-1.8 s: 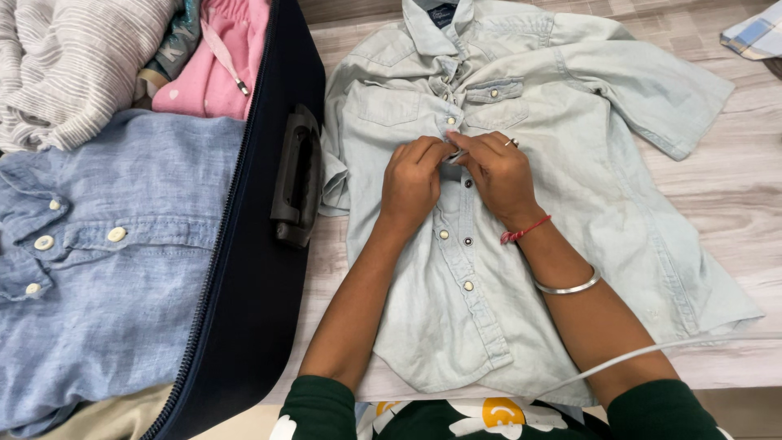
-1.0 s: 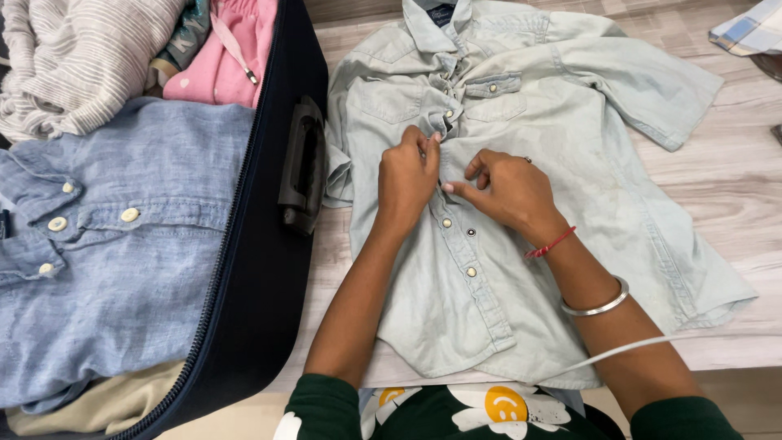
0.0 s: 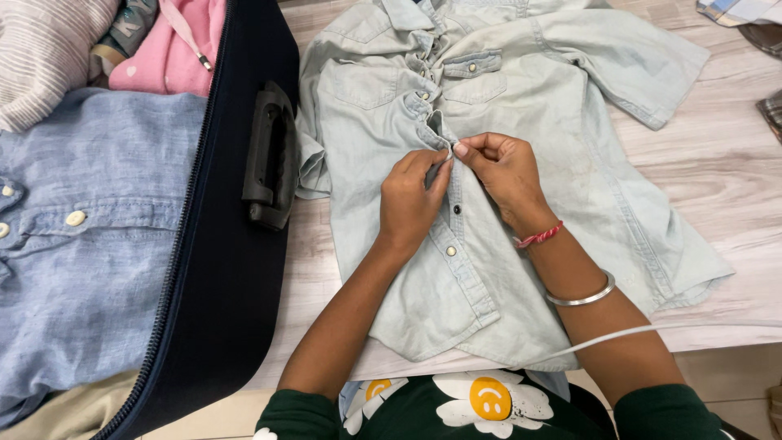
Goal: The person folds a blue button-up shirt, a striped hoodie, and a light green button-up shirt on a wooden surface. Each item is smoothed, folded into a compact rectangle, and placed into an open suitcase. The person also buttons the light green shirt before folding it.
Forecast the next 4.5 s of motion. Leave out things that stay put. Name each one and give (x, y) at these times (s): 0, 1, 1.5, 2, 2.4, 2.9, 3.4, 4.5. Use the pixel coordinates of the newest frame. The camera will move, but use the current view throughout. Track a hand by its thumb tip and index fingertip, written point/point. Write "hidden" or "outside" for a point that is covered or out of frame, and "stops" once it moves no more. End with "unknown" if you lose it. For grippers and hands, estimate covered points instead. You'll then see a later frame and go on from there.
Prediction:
light green button-up shirt: (519, 132) (518, 133) (511, 136) (516, 137) (501, 143) stops
left hand: (448, 162)/(443, 152) (449, 157)/(446, 146) (442, 164)/(431, 144) (448, 159)/(441, 146) (422, 151)/(410, 140) (414, 192)/(398, 181) (443, 170)/(436, 160) (437, 176)/(433, 167)
right hand: (458, 150)/(455, 148) (456, 144)/(448, 151) (445, 159)/(442, 162) (452, 165)/(449, 165) (445, 188)/(461, 187) (443, 184)/(449, 178) (450, 173)/(451, 176) (452, 177)/(448, 172)

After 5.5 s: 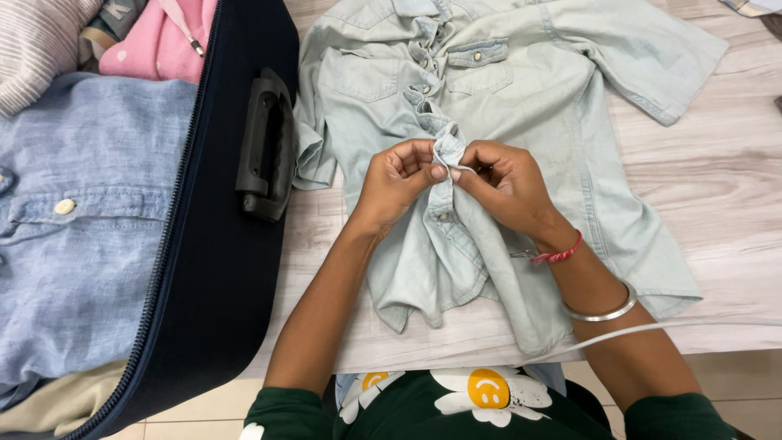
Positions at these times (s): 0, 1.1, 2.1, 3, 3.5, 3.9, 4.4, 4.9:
light green button-up shirt: (511, 132) (507, 173) (501, 141) (499, 142) (503, 143) (501, 143) (505, 146) (485, 138)
left hand: (445, 168)/(447, 151) (430, 179)/(424, 172) (424, 169)/(414, 163) (440, 183)/(434, 178) (448, 192)/(446, 185) (448, 191)/(441, 163) (449, 211)/(453, 189) (358, 165)/(362, 137)
right hand: (454, 172)/(457, 176) (484, 135)/(497, 154) (464, 210)/(480, 196) (454, 188)/(455, 185) (461, 178)/(465, 188) (459, 184)/(458, 188) (462, 197)/(458, 197) (594, 98)/(633, 70)

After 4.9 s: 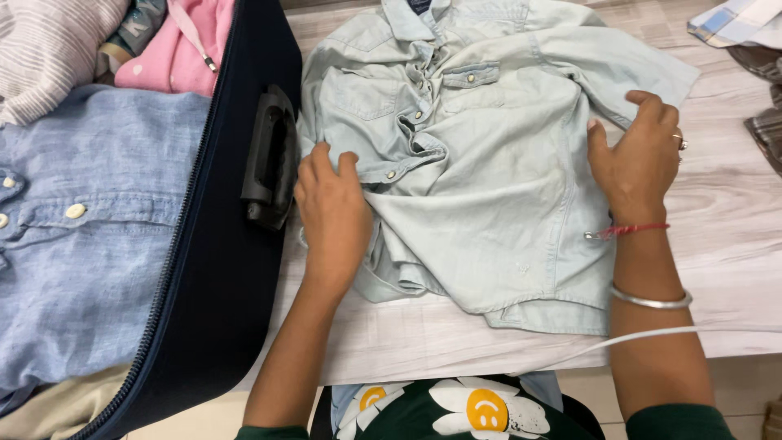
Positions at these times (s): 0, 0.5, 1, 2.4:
light green button-up shirt: (483, 165) (437, 164) (449, 211) (475, 101)
left hand: (359, 188)/(363, 162) (552, 109)/(504, 77) (459, 178)/(484, 173) outside
right hand: (586, 129)/(623, 104) (455, 238)/(448, 228) (600, 132)/(595, 119) outside

